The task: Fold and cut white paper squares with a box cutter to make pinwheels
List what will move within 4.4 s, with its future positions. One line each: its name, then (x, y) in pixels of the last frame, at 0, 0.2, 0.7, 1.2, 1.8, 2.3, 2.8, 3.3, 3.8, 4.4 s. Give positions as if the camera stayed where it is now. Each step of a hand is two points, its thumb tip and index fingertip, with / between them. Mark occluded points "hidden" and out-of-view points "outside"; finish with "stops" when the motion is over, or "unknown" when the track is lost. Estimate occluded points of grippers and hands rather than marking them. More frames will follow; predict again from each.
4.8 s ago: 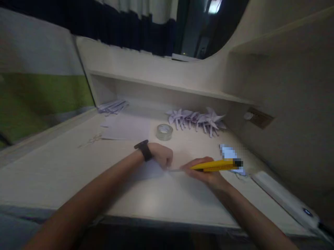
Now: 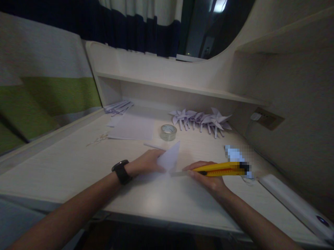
yellow box cutter: (219, 169) (220, 169) (220, 173) (220, 172) (220, 173) (221, 170) (225, 167) (220, 174) (220, 178) (222, 181)
creased white paper square: (166, 163) (166, 163) (166, 164) (165, 164) (165, 164) (165, 167) (161, 170) (160, 175) stops
left hand: (167, 171)/(172, 160) (167, 172)/(172, 159) (167, 172)/(171, 161) (164, 171)/(171, 161) (164, 171)/(172, 160) (168, 163)/(169, 163) (164, 163)/(168, 157) (167, 168)/(169, 159) (166, 171)/(170, 160) (168, 169)/(164, 167)
right hand: (189, 173)/(186, 170) (189, 174)/(186, 171) (190, 177)/(186, 174) (190, 177)/(186, 174) (190, 178)/(186, 175) (190, 175)/(187, 172) (197, 163)/(195, 164) (189, 171)/(187, 170) (190, 173)/(187, 172) (189, 175)/(186, 174)

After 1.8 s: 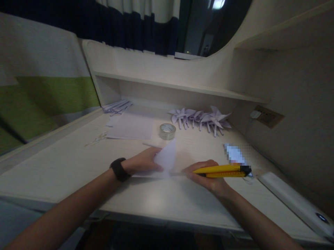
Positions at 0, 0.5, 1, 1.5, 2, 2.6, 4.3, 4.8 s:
yellow box cutter: (219, 171) (220, 168) (224, 166) (219, 173) (219, 176) (221, 179) (220, 181) (219, 181)
creased white paper square: (164, 162) (164, 166) (160, 169) (159, 174) stops
left hand: (163, 170)/(171, 159) (167, 162)/(169, 162) (163, 162)/(167, 156) (167, 167)/(168, 158) (165, 170)/(169, 158) (167, 168)/(164, 166) (168, 166)/(166, 162) (168, 166)/(168, 160)
right hand: (189, 176)/(185, 173) (189, 173)/(186, 171) (196, 162)/(194, 162) (188, 169)/(186, 168) (188, 172)/(186, 170) (188, 174)/(185, 173) (189, 175)/(184, 176) (189, 175)/(185, 176)

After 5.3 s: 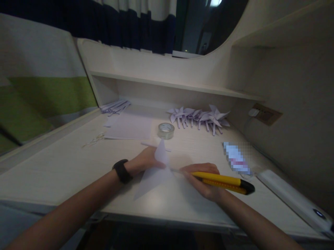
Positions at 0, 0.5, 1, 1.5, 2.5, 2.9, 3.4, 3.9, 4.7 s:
yellow box cutter: (218, 180) (220, 157) (206, 161) (209, 157) (221, 166) (221, 167) (221, 169) (221, 170) (222, 172)
creased white paper square: (157, 173) (157, 175) (157, 179) (156, 174) (154, 165) stops
left hand: (166, 167)/(167, 160) (164, 172)/(171, 161) (165, 178)/(169, 169) unknown
right hand: (187, 174)/(183, 174) (204, 156)/(201, 157) (191, 167)/(189, 166) (195, 157)/(194, 157) (189, 169)/(188, 168) (189, 171)/(188, 170) (189, 172)/(187, 171) (191, 177)/(186, 174) (190, 178)/(186, 175)

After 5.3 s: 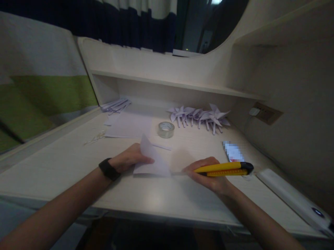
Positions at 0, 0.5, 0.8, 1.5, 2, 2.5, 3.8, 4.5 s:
yellow box cutter: (221, 169) (220, 162) (234, 152) (179, 160) (182, 156) (181, 156) (176, 161) (180, 159)
creased white paper square: (153, 162) (152, 161) (155, 160) (163, 140) (164, 137) (166, 137) (163, 142) (164, 144)
left hand: (154, 162)/(156, 155) (154, 160)/(156, 155) (155, 158)/(159, 151) (167, 144)/(167, 146) (161, 134)/(161, 141) (165, 139)/(160, 147) (163, 135)/(163, 144) unknown
right hand: (190, 176)/(185, 173) (193, 166)/(190, 164) (217, 147)/(208, 155) (181, 162)/(174, 153) (184, 158)/(176, 148) (182, 159)/(175, 141) (176, 162)/(173, 141) (180, 155)/(178, 139)

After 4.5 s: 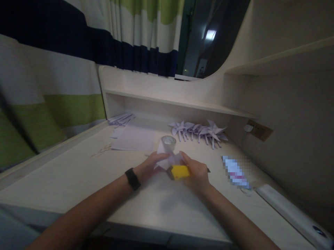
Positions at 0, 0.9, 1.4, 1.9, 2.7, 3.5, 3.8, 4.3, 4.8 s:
yellow box cutter: (183, 172) (191, 157) (211, 160) hidden hidden hidden (179, 180) hidden hidden
creased white paper square: (168, 157) (172, 159) (169, 157) (169, 156) (169, 155) (167, 154) (165, 150) (167, 149) (165, 146)
right hand: (183, 168)/(180, 153) (187, 156)/(188, 148) (219, 148)/(205, 149) (186, 162)/(184, 160) (185, 165)/(182, 163) (181, 170)/(179, 165) (178, 174)/(177, 163) (183, 162)/(182, 159) (179, 172)/(175, 161)

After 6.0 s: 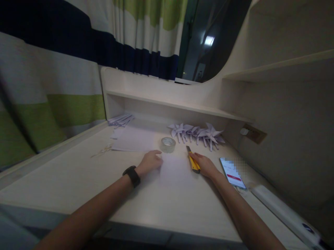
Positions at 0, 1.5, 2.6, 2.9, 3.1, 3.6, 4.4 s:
yellow box cutter: (193, 161) (191, 154) stops
right hand: (198, 164)/(189, 154) (198, 159)/(192, 154) (185, 162)/(186, 164) stops

